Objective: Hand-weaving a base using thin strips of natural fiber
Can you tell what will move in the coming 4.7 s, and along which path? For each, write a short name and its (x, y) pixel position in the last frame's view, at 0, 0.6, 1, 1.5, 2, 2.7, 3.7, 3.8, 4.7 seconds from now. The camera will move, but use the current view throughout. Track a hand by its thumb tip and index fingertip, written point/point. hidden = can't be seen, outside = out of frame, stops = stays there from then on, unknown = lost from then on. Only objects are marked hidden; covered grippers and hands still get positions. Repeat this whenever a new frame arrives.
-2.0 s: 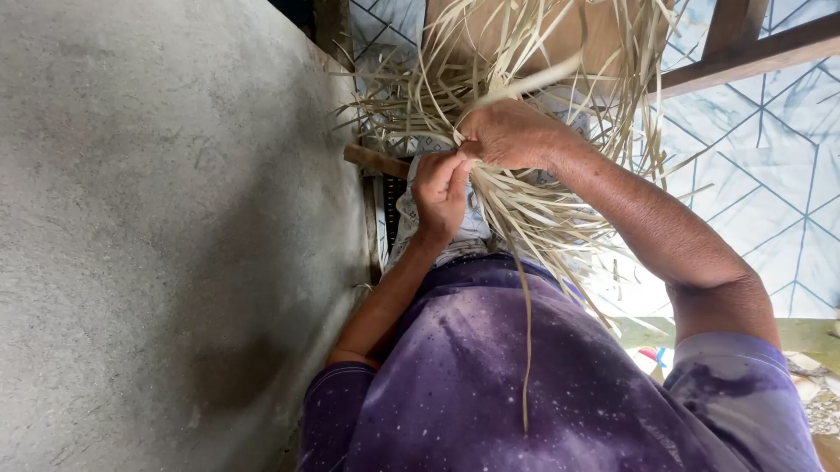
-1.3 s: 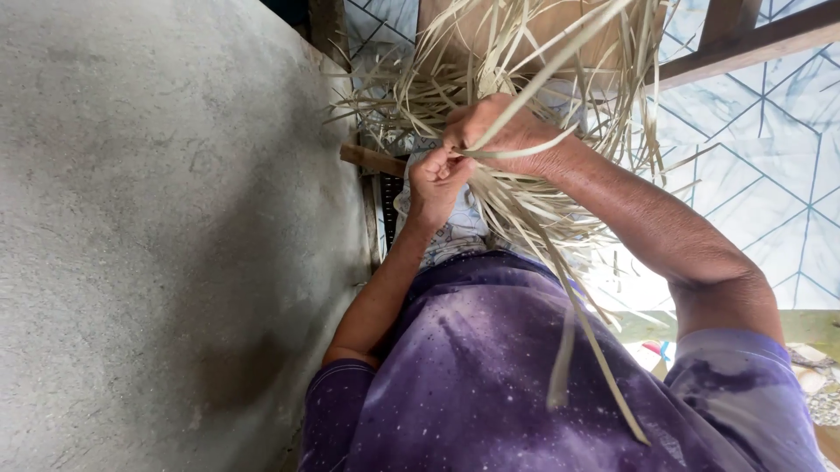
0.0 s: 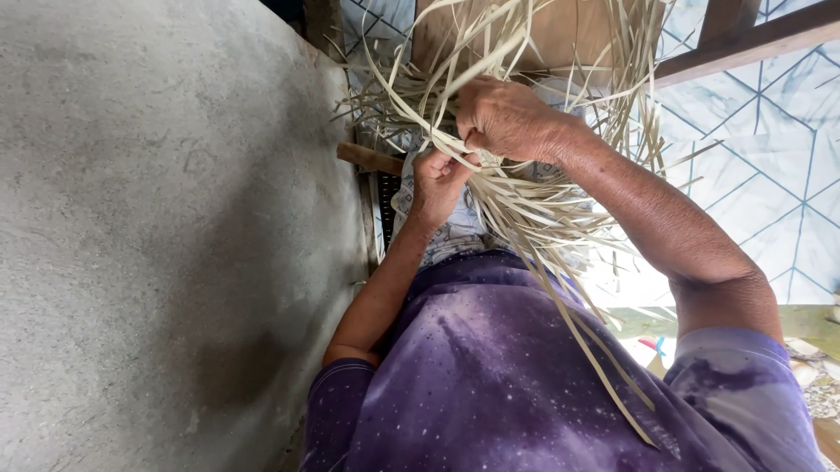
left hand: (479, 158)/(478, 148) (473, 154)/(475, 157) (469, 147)/(467, 137) (471, 155)/(470, 144) (473, 162)/(469, 156) (447, 147)/(454, 151) (485, 168)/(477, 151) (482, 161)/(474, 147) (457, 162)/(454, 153)
right hand: (467, 146)/(467, 147) (467, 130)/(450, 145) (486, 152)/(470, 151) (476, 166)/(464, 146) (451, 147)/(444, 146) (468, 180)/(465, 180) (461, 144)/(446, 134) (456, 144)/(442, 135) (431, 142)/(452, 147)

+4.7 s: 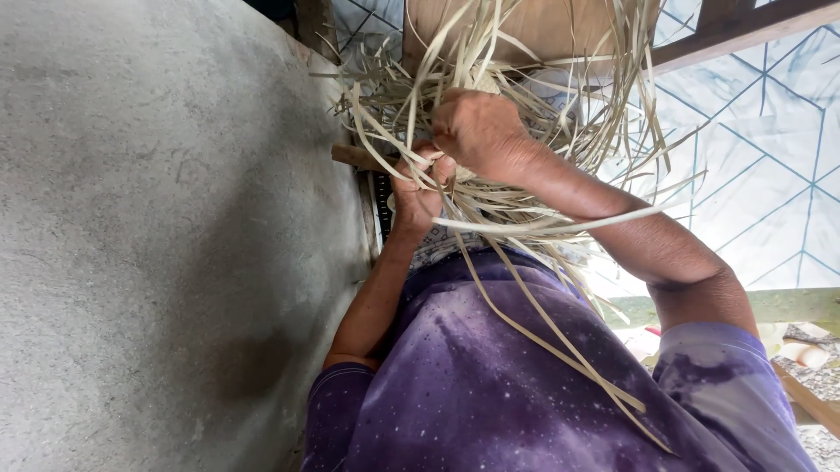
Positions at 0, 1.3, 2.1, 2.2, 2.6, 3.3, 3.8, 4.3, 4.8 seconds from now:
woven straw base with loose fiber strips: (475, 123) (480, 114) (493, 122) (497, 120) (494, 119) (485, 136) (515, 135) (479, 115) (452, 124)
left hand: (450, 162)/(446, 153) (459, 123)/(454, 136) (487, 149)/(486, 151) (492, 150)/(491, 150) (482, 155)/(483, 156) (350, 104)/(347, 103) (517, 168)/(504, 173) (459, 139)/(449, 131) (416, 163)/(408, 152)
right hand: (422, 143)/(443, 148) (455, 177)/(449, 155) (488, 193)/(493, 173) (522, 182)/(537, 179) (524, 197)/(538, 187) (497, 188)/(514, 201) (471, 204)/(477, 220) (481, 165)/(478, 157) (510, 117)/(516, 113)

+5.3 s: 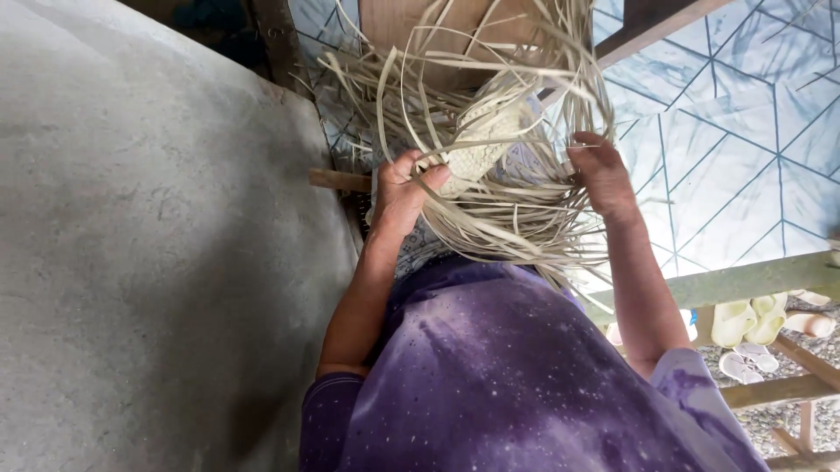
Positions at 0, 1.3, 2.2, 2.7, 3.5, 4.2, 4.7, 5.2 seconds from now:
woven straw base with loose fiber strips: (483, 134) (469, 140) (466, 125) (456, 125) (457, 130) (459, 134) stops
left hand: (456, 171)/(444, 168) (263, 71)/(270, 67) (444, 163)/(433, 146) (425, 154)/(420, 148) (422, 155)/(425, 168) (429, 176)/(411, 196) (443, 187)/(439, 175) (430, 187)/(423, 183)
right hand: (570, 148)/(578, 135) (463, 207)/(483, 221) (446, 173)/(440, 160) (420, 172)/(427, 168) (432, 180)/(441, 202) (439, 193)/(449, 206) (431, 193)/(457, 215) (450, 189)/(459, 199)

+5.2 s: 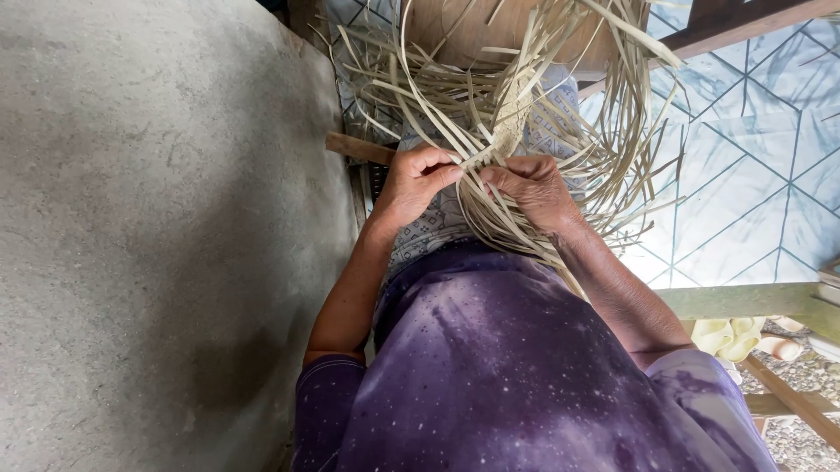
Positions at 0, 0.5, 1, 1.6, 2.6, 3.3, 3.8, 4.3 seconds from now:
right hand: (484, 175)/(492, 187) (525, 190)/(523, 193) (497, 213)/(493, 172) (464, 174)/(460, 168) (467, 157)/(467, 157) (489, 189)/(493, 179) (468, 230)/(454, 205) (454, 163)/(454, 163)

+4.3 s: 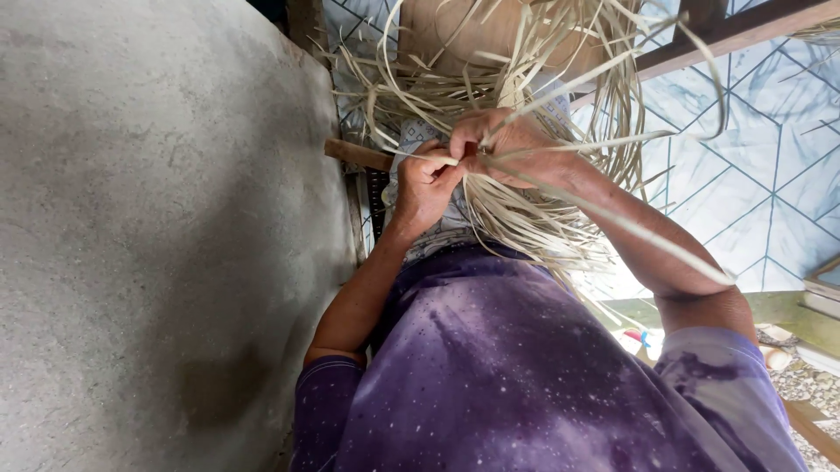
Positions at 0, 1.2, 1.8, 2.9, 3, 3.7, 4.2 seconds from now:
left hand: (469, 163)/(464, 169) (460, 164)/(465, 166) (453, 162)/(462, 157) (480, 164)/(469, 161) (475, 164)/(470, 163) (464, 162)/(466, 149) (465, 164)/(465, 161)
right hand: (454, 163)/(454, 163) (459, 180)/(450, 177) (453, 173)/(456, 175) (447, 155)/(459, 155) (453, 153)/(464, 152) (470, 160)/(465, 157) (470, 173)/(464, 174)

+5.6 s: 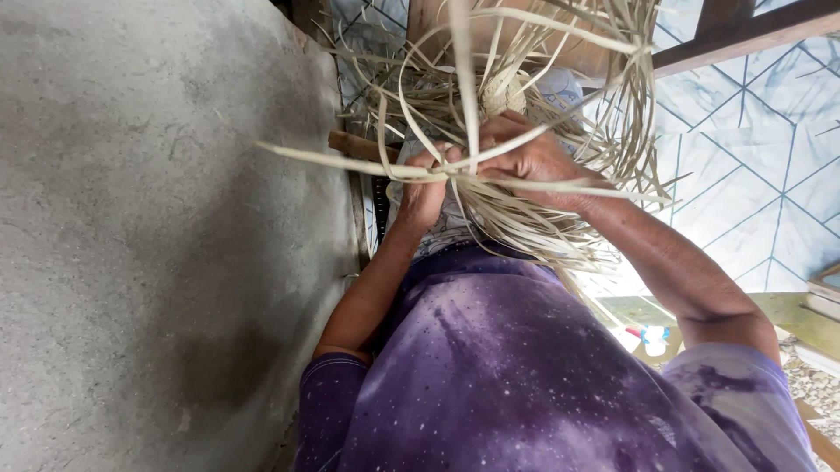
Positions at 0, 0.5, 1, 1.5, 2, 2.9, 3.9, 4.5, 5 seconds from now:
woven straw base with loose fiber strips: (500, 110) (499, 109) (492, 113) (491, 116) (484, 123) (475, 120) (492, 118) (481, 131) (473, 127)
left hand: (454, 151)/(456, 150) (478, 167)/(471, 156) (449, 151)/(456, 153) (459, 159)/(462, 156) (420, 160)/(456, 157) (447, 141)/(445, 137) (478, 147)/(475, 142) (385, 114)/(387, 110) (369, 122)/(391, 128)
right hand: (471, 175)/(462, 171) (457, 173)/(460, 158) (471, 179)/(468, 178) (481, 169)/(485, 171) (448, 134)/(463, 139) (488, 207)/(480, 201) (522, 215)/(517, 215) (500, 205)/(516, 206) (483, 193)/(481, 201)

